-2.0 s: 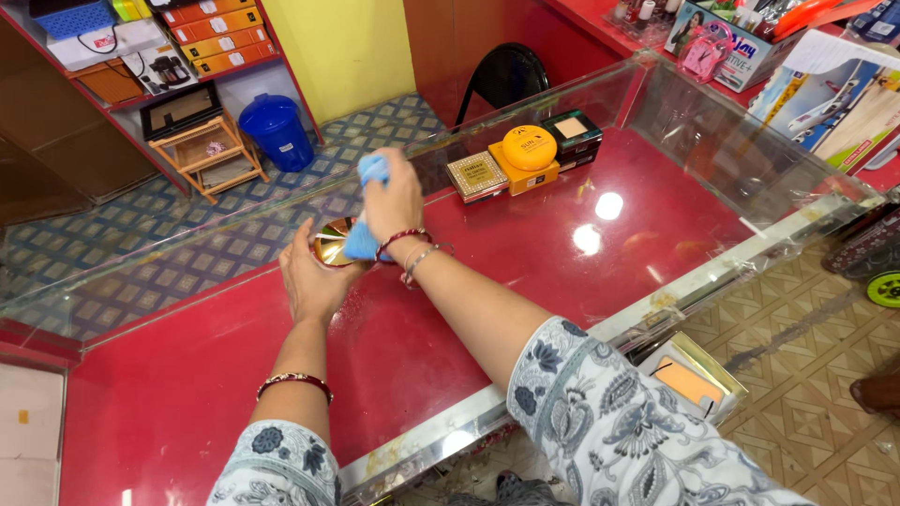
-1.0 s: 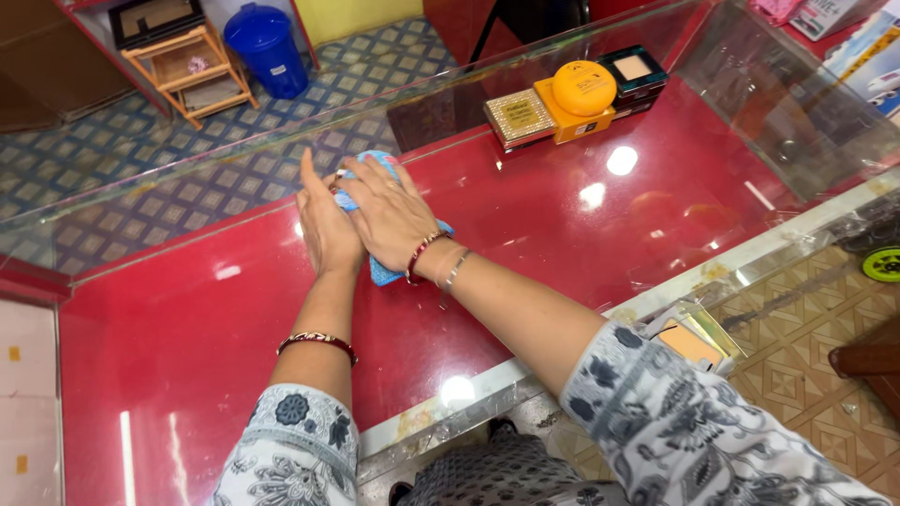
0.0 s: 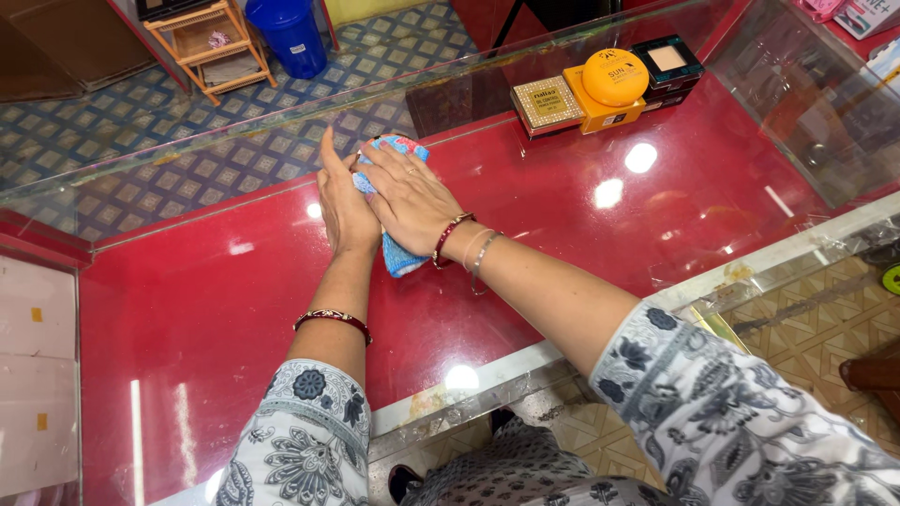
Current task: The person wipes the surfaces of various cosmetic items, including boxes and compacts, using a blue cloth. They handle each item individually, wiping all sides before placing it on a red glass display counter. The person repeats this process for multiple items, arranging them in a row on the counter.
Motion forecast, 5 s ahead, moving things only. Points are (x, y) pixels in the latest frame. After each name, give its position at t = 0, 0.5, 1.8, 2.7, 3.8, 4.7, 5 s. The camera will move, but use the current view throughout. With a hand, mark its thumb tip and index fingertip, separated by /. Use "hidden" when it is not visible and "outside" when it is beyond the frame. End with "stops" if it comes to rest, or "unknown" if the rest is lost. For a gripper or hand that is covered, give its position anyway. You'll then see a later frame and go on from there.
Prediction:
blue cloth: (391, 204) (370, 182) (390, 192) (377, 184) (419, 196) (436, 180) (405, 191)
round gold and white compact: (357, 166) hidden hidden hidden (389, 169) (389, 162) (387, 175)
left hand: (368, 171)/(323, 125) (386, 173)/(321, 133) (374, 178)/(326, 128) (386, 173)/(324, 134) (417, 192)/(349, 135) (395, 165)/(382, 155) (404, 172)/(390, 156)
right hand: (375, 196)/(362, 164) (350, 153)/(350, 132) (379, 187)/(369, 151) (358, 158)/(353, 129) (413, 170)/(427, 149) (444, 150)/(444, 112) (406, 139)/(398, 125)

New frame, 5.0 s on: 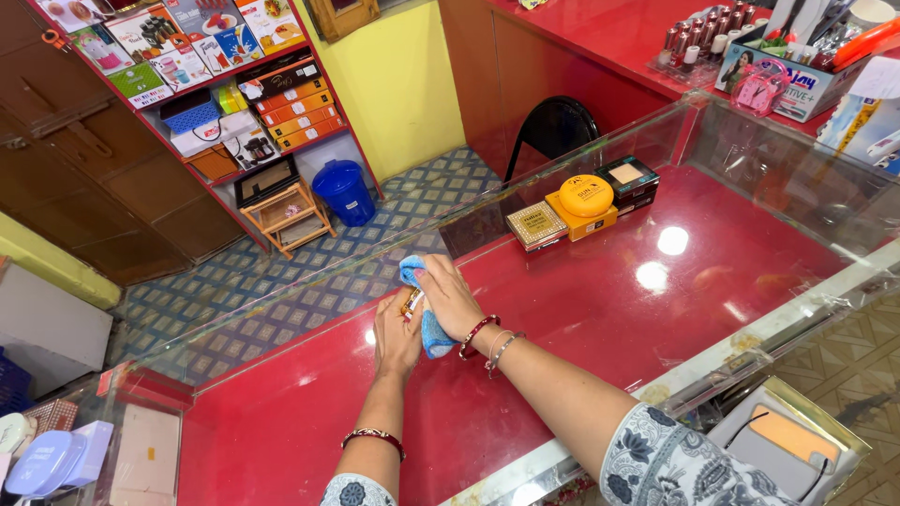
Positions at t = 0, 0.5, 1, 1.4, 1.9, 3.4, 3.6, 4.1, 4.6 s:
blue cloth: (427, 312) (423, 311) (438, 286) (429, 301) (424, 276) (472, 267) (485, 277) (522, 301) (514, 315)
round gold and white compact: (413, 301) (409, 307) (412, 286) (421, 288) (415, 285) (452, 272) (463, 265) (480, 262) (482, 266)
left hand: (425, 296)/(415, 284) (400, 287)/(407, 306) (384, 286)/(405, 280) (409, 260)/(433, 253) (387, 272)/(427, 259) (448, 263)/(446, 263) (458, 262)/(451, 261) (481, 274)/(468, 254) (470, 287)/(466, 263)
right hand: (422, 272)/(416, 262) (423, 305)/(415, 265) (418, 287)/(438, 253) (429, 270)/(424, 248) (426, 273)/(431, 251) (468, 251)/(471, 239) (484, 259)/(492, 245) (523, 294)/(522, 257) (516, 311)/(505, 259)

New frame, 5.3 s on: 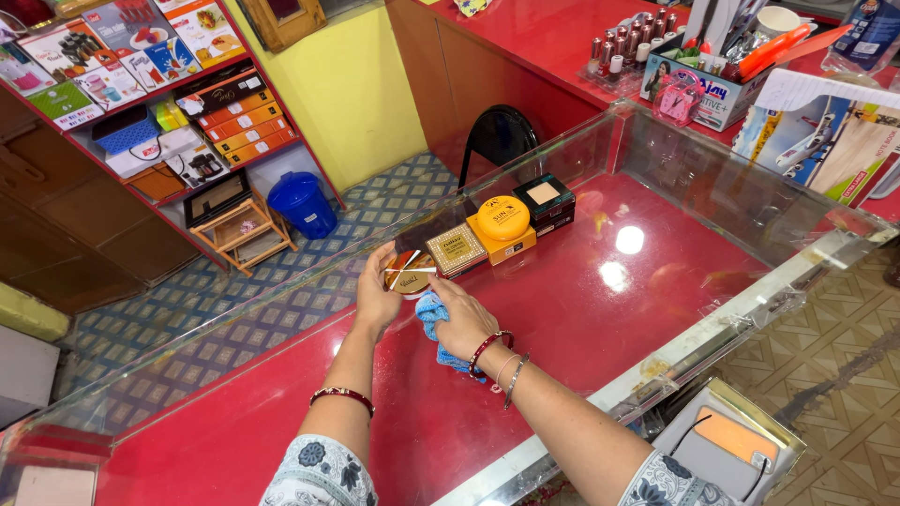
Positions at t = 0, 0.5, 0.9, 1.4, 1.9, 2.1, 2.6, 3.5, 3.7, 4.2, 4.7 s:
blue cloth: (439, 326) (438, 323) (359, 345) (118, 481) outside outside outside outside (34, 474) (306, 379) (332, 333)
gold rectangular cosmetic box: hidden hidden hidden outside outside outside outside outside outside (241, 342) (268, 346)
left hand: (403, 290)/(394, 243) (398, 290)/(376, 245) (334, 323)/(323, 279) (88, 457)/(63, 418) outside outside outside outside outside (293, 352)/(243, 328) (321, 364)/(269, 329)
right hand: (445, 323)/(434, 273) (442, 319)/(435, 277) (359, 339)/(346, 300) (106, 495)/(86, 426) outside outside outside outside (28, 465)/(41, 373) (300, 375)/(288, 335) (310, 307)/(318, 271)

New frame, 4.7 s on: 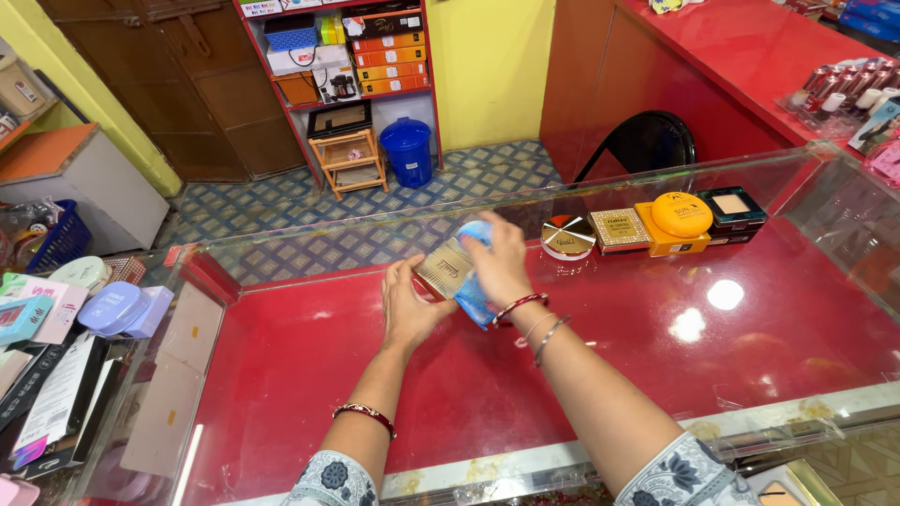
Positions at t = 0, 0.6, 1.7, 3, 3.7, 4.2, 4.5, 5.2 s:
blue cloth: (475, 278) (451, 263) (461, 271) (444, 273) (468, 259) (452, 261) (470, 244) (466, 263)
left hand: (456, 302)/(420, 254) (459, 301)/(408, 251) (468, 304)/(411, 249) (451, 291)/(411, 246) (460, 300)/(428, 240) (453, 298)/(442, 257) (455, 295)/(440, 268) (454, 295)/(438, 268)
right hand: (466, 248)/(480, 218) (445, 251)/(449, 219) (454, 258)/(467, 225) (430, 281)/(426, 246) (479, 263)/(476, 231) (453, 276)/(445, 246) (482, 254)/(475, 232) (473, 248)/(470, 230)

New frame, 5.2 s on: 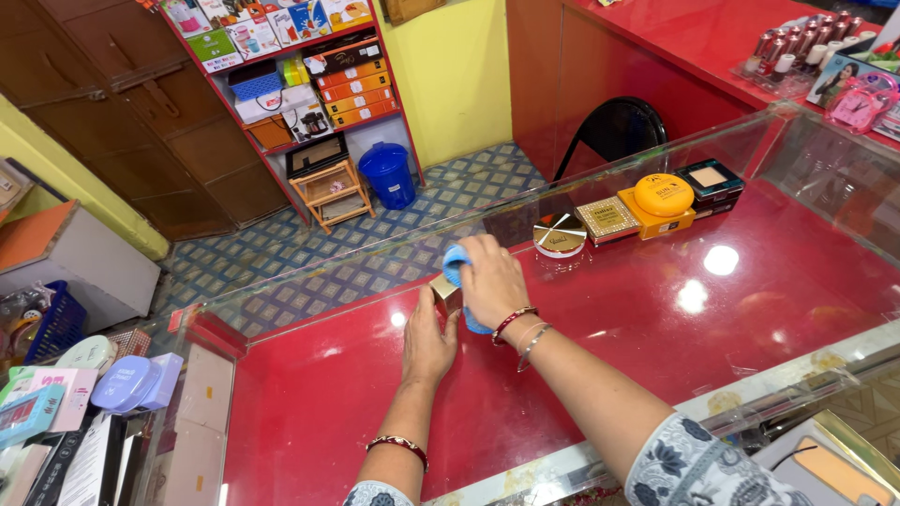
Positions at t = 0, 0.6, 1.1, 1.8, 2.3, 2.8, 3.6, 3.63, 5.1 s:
blue cloth: (461, 281) (505, 282) (450, 289) (455, 310) (465, 319) (475, 309) (493, 330) (494, 330) (476, 289)
gold rectangular cosmetic box: (446, 290) (465, 291) (453, 298) (448, 296) (445, 295) (453, 297) (461, 289) (461, 289) (461, 296)
left hand: (455, 314)/(435, 290) (476, 324)/(438, 275) (465, 316)/(416, 267) (457, 307)/(417, 267) (470, 318)/(420, 266) (478, 326)/(420, 269) (480, 329)/(420, 269) (480, 328)/(420, 269) (503, 337)/(445, 245)
right hand: (466, 265)/(460, 248) (514, 255)/(510, 241) (451, 298)/(445, 264) (450, 303)/(442, 270) (458, 306)/(452, 269) (469, 283)/(472, 248) (488, 304)/(491, 264) (488, 305)/(492, 265) (487, 288)/(462, 272)

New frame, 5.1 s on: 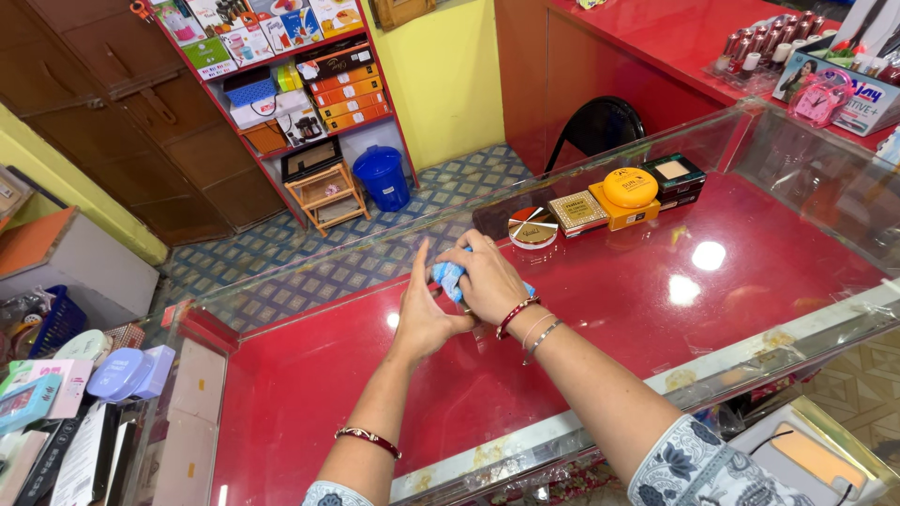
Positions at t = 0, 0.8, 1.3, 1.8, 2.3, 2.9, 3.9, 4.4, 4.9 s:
blue cloth: (453, 278) (477, 313) (441, 297) (441, 281) (463, 276) (530, 322) (519, 320) (521, 320) (475, 302)
gold rectangular cosmetic box: (439, 285) (451, 289) (430, 303) (423, 292) (429, 284) (437, 281) (473, 253) (482, 248) (477, 244)
left hand: (479, 323)/(424, 238) (475, 334)/(449, 257) (438, 321)/(427, 300) (438, 307)/(424, 291) (441, 305)/(426, 293) (429, 286)/(396, 273) (460, 237)/(459, 229) (470, 235)/(465, 224) (427, 225)/(417, 214)
right hand: (463, 277)/(439, 262) (491, 309)/(463, 302) (464, 303)/(434, 267) (462, 292)/(435, 254) (480, 278)/(457, 242) (522, 306)/(503, 287) (530, 319)/(497, 290) (525, 314)/(497, 288) (485, 299)/(456, 275)

